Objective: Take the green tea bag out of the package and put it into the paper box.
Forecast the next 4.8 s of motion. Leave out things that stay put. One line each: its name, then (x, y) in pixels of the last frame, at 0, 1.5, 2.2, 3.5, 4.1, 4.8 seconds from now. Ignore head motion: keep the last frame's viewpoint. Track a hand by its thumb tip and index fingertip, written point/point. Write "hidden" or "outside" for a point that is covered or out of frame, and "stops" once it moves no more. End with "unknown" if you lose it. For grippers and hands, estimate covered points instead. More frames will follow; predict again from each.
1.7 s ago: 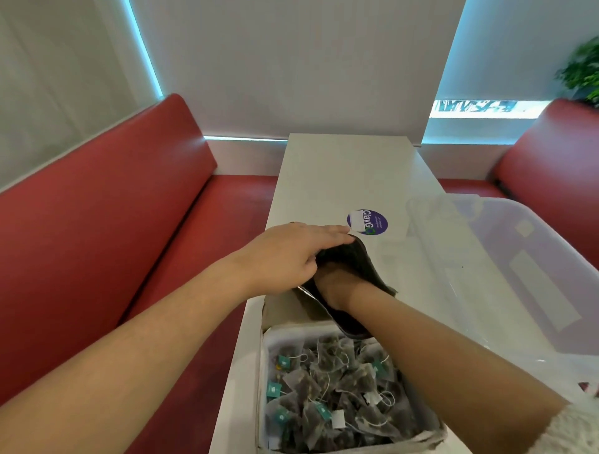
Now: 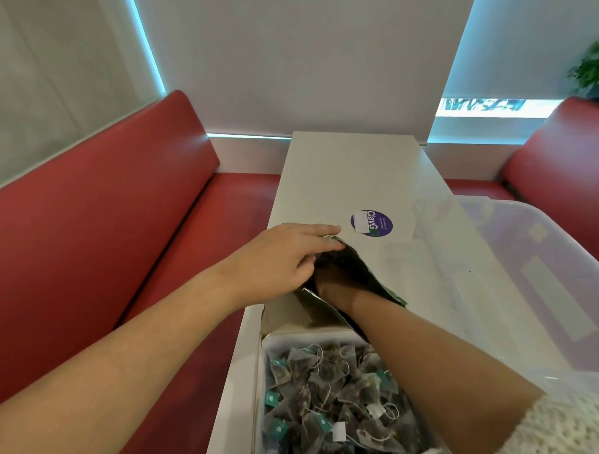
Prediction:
green tea pouch: (348, 273) (354, 292) (352, 287) (353, 282) (357, 287) (349, 284)
left hand: (309, 253)/(345, 239) (316, 271)/(357, 255) (314, 266)/(354, 248) (314, 264)/(353, 240) (317, 267)/(356, 244) (313, 269)/(354, 246)
right hand: (318, 278)/(318, 276) (376, 345)/(366, 327) (365, 336)/(343, 323) (327, 298)/(326, 288) (374, 362)/(368, 361) (354, 311)/(339, 301)

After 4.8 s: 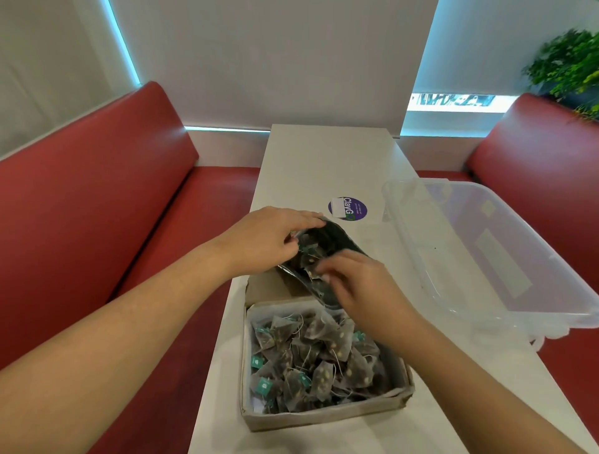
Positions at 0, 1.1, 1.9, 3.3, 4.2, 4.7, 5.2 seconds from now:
bunch of pyramid tea bags: (315, 269) (331, 292) hidden hidden hidden hidden hidden
right hand: (328, 273)/(314, 266) (341, 316)/(329, 302) (325, 276)/(307, 248) (324, 278)/(309, 274) (325, 284)/(312, 271) (323, 283)/(311, 286) (315, 271)/(304, 253)

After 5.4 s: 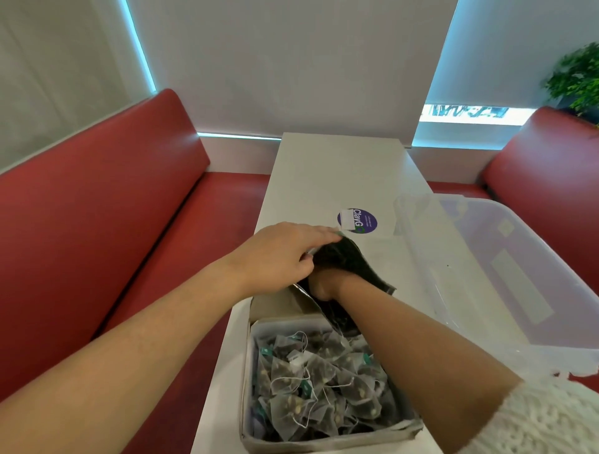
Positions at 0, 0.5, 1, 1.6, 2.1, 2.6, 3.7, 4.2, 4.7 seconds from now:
left hand: (308, 252)/(346, 230) (306, 246)/(340, 224) (307, 245)/(340, 220) (308, 249)/(348, 228) (310, 243)/(349, 220) (307, 250)/(342, 232) (307, 251)/(345, 229) (305, 239)/(346, 218) (303, 243)/(341, 220)
right hand: (312, 284)/(306, 277) (339, 328)/(326, 323) (332, 338)/(323, 320) (305, 275)/(306, 267) (313, 280)/(308, 269) (350, 334)/(339, 328) (324, 278)/(318, 268) unknown

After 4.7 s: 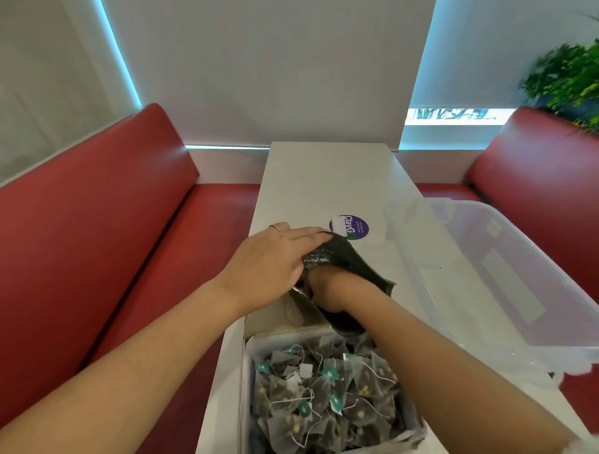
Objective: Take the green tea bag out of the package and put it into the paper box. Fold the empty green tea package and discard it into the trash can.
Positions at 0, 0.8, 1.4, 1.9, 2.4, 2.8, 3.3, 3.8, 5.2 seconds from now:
green tea pouch: (339, 267) (330, 267) (330, 276) (319, 236) (313, 207) (329, 215) (333, 243) (384, 265) (515, 335)
left hand: (294, 257)/(331, 231) (289, 249)/(318, 223) (293, 256)/(323, 230) (282, 230)/(284, 225) (216, 136)/(223, 134) (227, 226)/(226, 216) (246, 296)/(252, 323) (278, 263)/(289, 284) (465, 303)/(486, 288)
right hand: (311, 292)/(307, 287) (333, 370)/(323, 358) (343, 327)/(337, 324) (335, 250)/(332, 239) (358, 251)/(369, 224) (402, 251)/(394, 244) (439, 301)/(428, 329) (523, 301)/(510, 327) (592, 330)/outside

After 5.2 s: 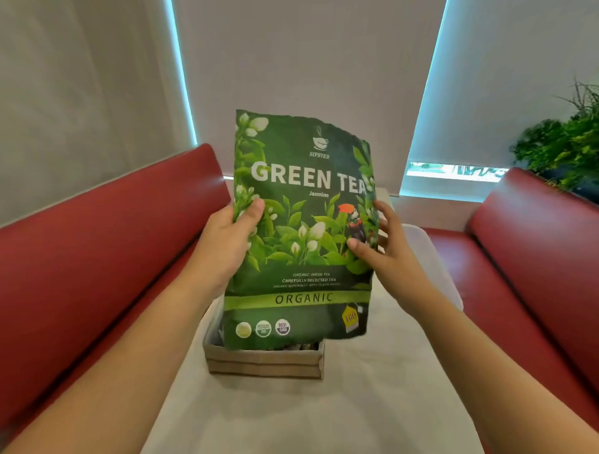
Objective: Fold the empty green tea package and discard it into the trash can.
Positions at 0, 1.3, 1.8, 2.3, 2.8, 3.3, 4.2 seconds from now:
green tea pouch: (301, 229) (312, 295) (219, 291) (30, 368) outside outside outside
left hand: (262, 199)/(275, 199) (287, 260)/(294, 263) (180, 267)/(187, 263) (62, 297)/(74, 292) outside outside outside
right hand: (349, 242)/(366, 203) (364, 294)/(358, 268) (263, 272)/(268, 257) (59, 333)/(76, 310) outside outside outside

